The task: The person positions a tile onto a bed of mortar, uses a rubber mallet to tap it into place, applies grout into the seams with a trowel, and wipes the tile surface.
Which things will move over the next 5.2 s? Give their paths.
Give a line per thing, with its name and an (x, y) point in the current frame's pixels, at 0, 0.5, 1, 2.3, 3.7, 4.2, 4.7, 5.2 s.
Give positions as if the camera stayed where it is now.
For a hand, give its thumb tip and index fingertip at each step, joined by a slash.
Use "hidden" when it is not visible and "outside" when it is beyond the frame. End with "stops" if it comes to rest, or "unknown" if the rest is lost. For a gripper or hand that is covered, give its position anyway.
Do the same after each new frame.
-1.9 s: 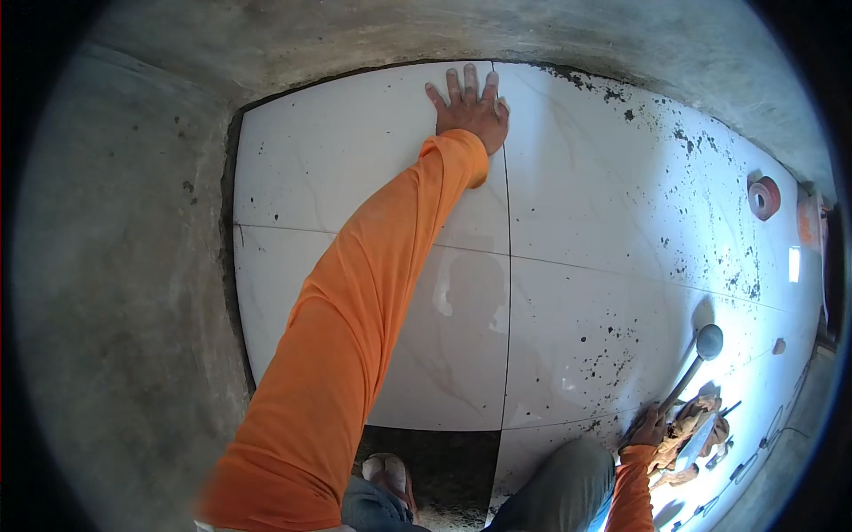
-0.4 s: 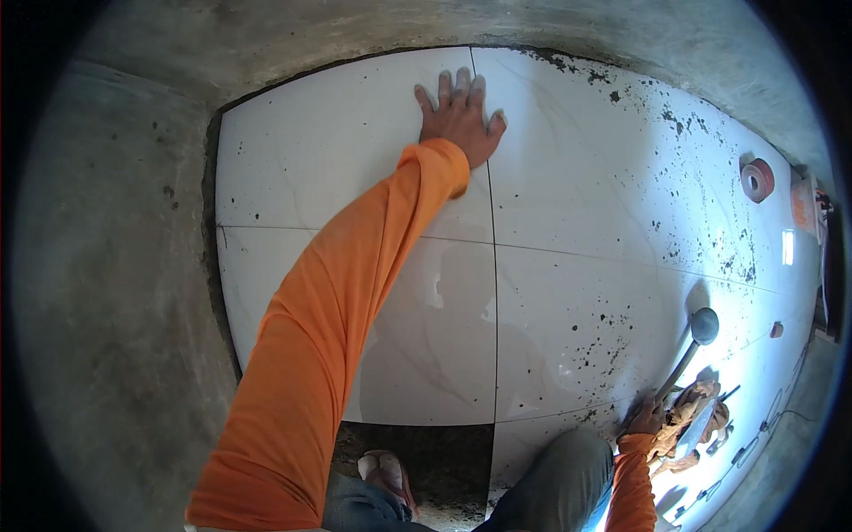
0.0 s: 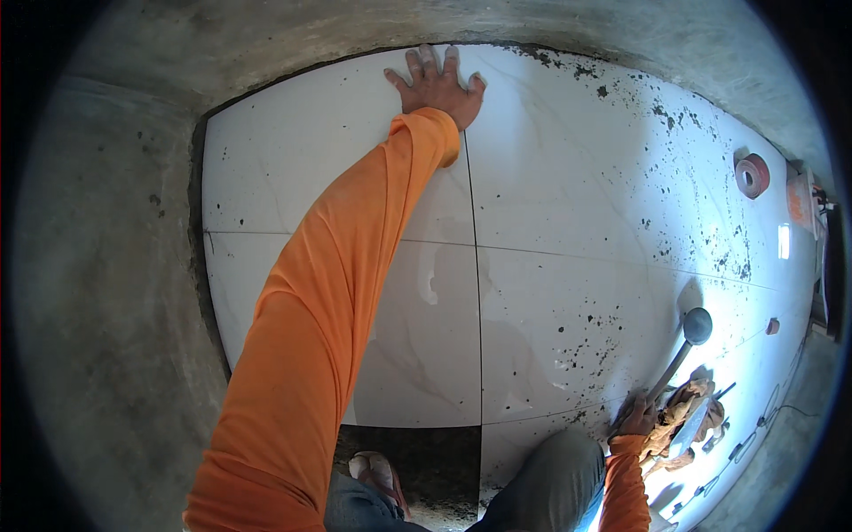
rubber mallet with wooden handle: (682, 354) (681, 351) (681, 348) (676, 343) (377, 525) (370, 473) (364, 468) (332, 468)
left hand: (475, 78)/(448, 48) (481, 92)/(454, 58) (468, 204)/(467, 160) (455, 445)/(481, 423) (373, 491)/(409, 505) (359, 445)/(380, 460) (344, 442)/(346, 437) (294, 393)/(304, 395)
right hand: (645, 392)/(637, 402) (642, 392)/(636, 396) (646, 387)/(636, 399) (646, 379)/(642, 379) (370, 513)/(373, 508) (387, 522)/(377, 518) (387, 517)/(371, 489) (328, 525)/(324, 496)

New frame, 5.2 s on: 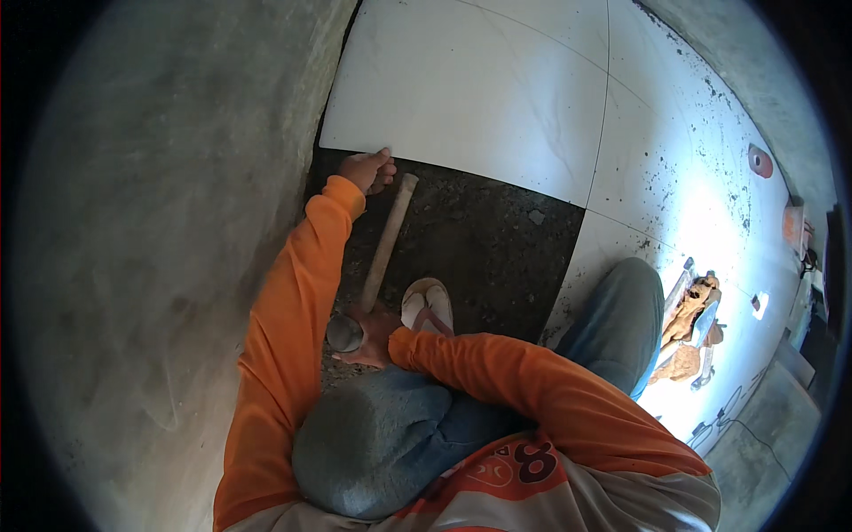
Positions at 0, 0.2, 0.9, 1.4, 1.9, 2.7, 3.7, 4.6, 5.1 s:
rubber mallet with wooden handle: (377, 270) (377, 274) (391, 261) (391, 257) (383, 271) (467, 243) (453, 254) (431, 272) (452, 227)
left hand: (388, 149)/(391, 160) (390, 151)/(392, 160) (389, 150)/(391, 159) (386, 152)/(388, 161) (378, 151)/(377, 159) (465, 257)/(471, 269) (372, 151)/(382, 159) (365, 153)/(369, 163) (371, 149)/(373, 160)
right hand: (344, 358)/(348, 315) (350, 360)/(350, 317) (365, 348)/(368, 308) (366, 344)/(365, 307) (379, 351)/(373, 321) (429, 348)/(432, 285) (483, 269)/(506, 253) (465, 273)/(483, 257) (471, 251)/(491, 243)

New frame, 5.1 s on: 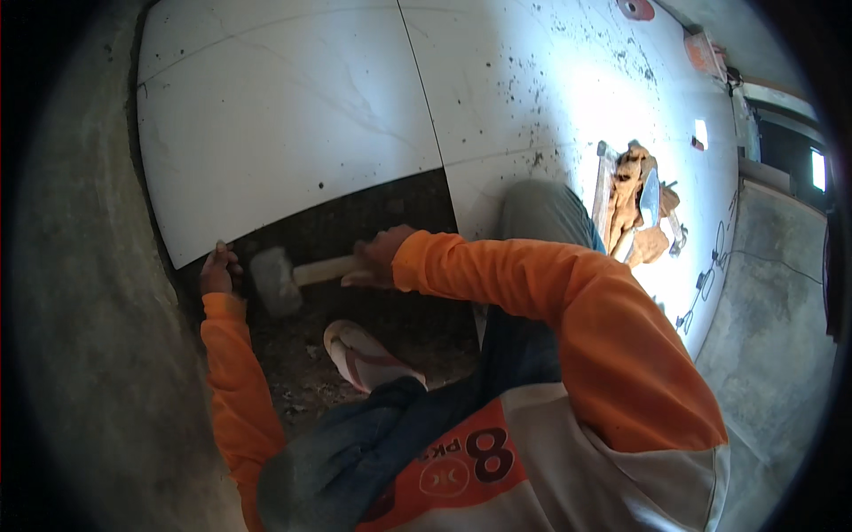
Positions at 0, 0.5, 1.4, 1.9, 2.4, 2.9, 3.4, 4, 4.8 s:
rubber mallet with wooden handle: (319, 271) (329, 254) (329, 256) (327, 292) (331, 324) (320, 273) (345, 250) (508, 118) (552, 130)
left hand: (220, 239)/(231, 244) (215, 247)/(226, 252) (217, 242)/(228, 247) (219, 242)/(229, 247) (218, 244)/(229, 247) (215, 243)/(226, 248) (220, 246)/(232, 253) (381, 188)/(361, 140) (434, 204)/(440, 159)
right hand: (347, 286)/(369, 259) (355, 269)/(376, 242) (350, 282)/(370, 253) (365, 317)/(375, 280) (356, 307)/(367, 276) (354, 296)/(374, 267) (365, 273)/(393, 254) (483, 182)/(477, 206) (524, 126)/(515, 139)

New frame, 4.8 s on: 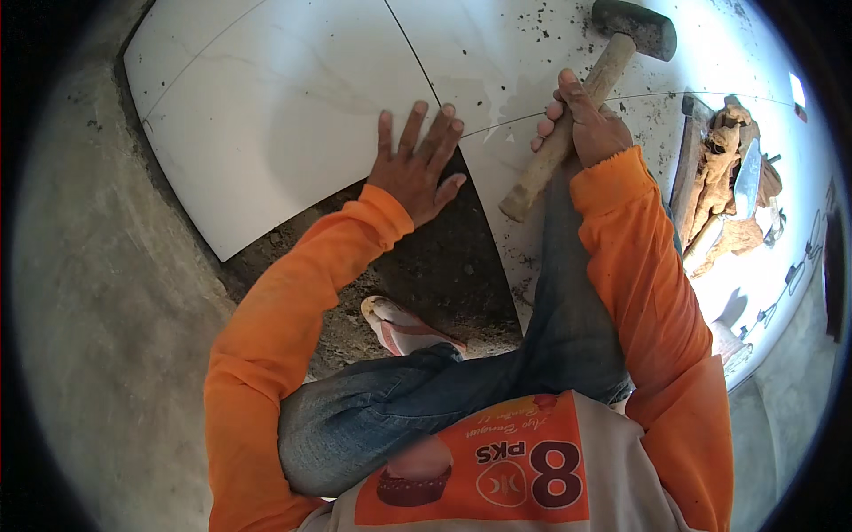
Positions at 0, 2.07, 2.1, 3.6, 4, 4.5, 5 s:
rubber mallet with wooden handle: (599, 82) outside stops
left hand: (459, 177)/(457, 123) (252, 90)/(213, 104) stops
right hand: (561, 75)/(554, 91) outside outside outside unknown

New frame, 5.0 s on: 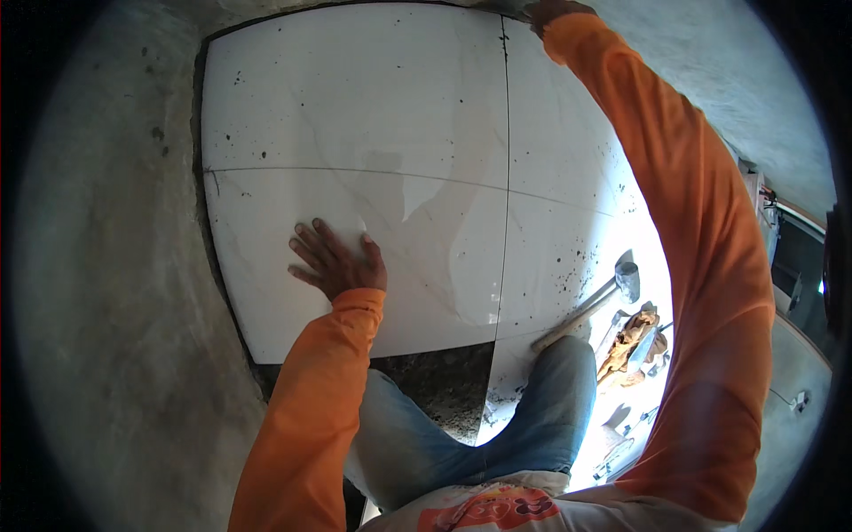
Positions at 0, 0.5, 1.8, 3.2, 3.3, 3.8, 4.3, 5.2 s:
putty knife with dark blade: (522, 13) (541, 55) (510, 185) (523, 169) (524, 154) (532, 116) (509, 170) (512, 131)
right hand: (540, 28)/(529, 11) (547, 77)/(555, 70) (512, 235)/(517, 217) (524, 202)/(530, 204) (532, 187)/(537, 189) (535, 140)/(543, 139) (497, 209)/(517, 189) (505, 167)/(515, 154)

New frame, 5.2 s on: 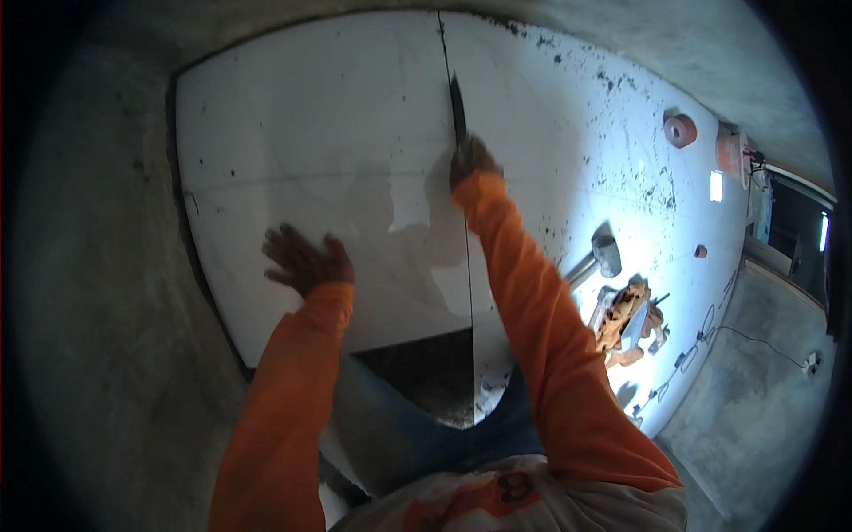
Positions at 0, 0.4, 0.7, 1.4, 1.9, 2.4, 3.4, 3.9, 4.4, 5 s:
putty knife with dark blade: (459, 120) (457, 124) (468, 133) (517, 211) (470, 209) (478, 316) (476, 342) (481, 342) (619, 374) hidden
left hand: (323, 238)/(281, 226) (323, 242)/(278, 230) (329, 240)/(283, 228) (322, 235)/(279, 225) (324, 232)/(280, 221) (326, 225)/(280, 218) (322, 225)/(275, 217) (317, 215)/(271, 209) (475, 324)/(477, 290) (302, 353)/(302, 355)
right hand: (456, 156)/(467, 142) (459, 155)/(463, 147) (468, 169)/(475, 156) (520, 250)/(525, 227) (470, 250)/(483, 233) (469, 349)/(480, 337) (476, 367)/(484, 366) (487, 370)/(491, 359) (600, 395)/(609, 389) (606, 269)/(611, 263)

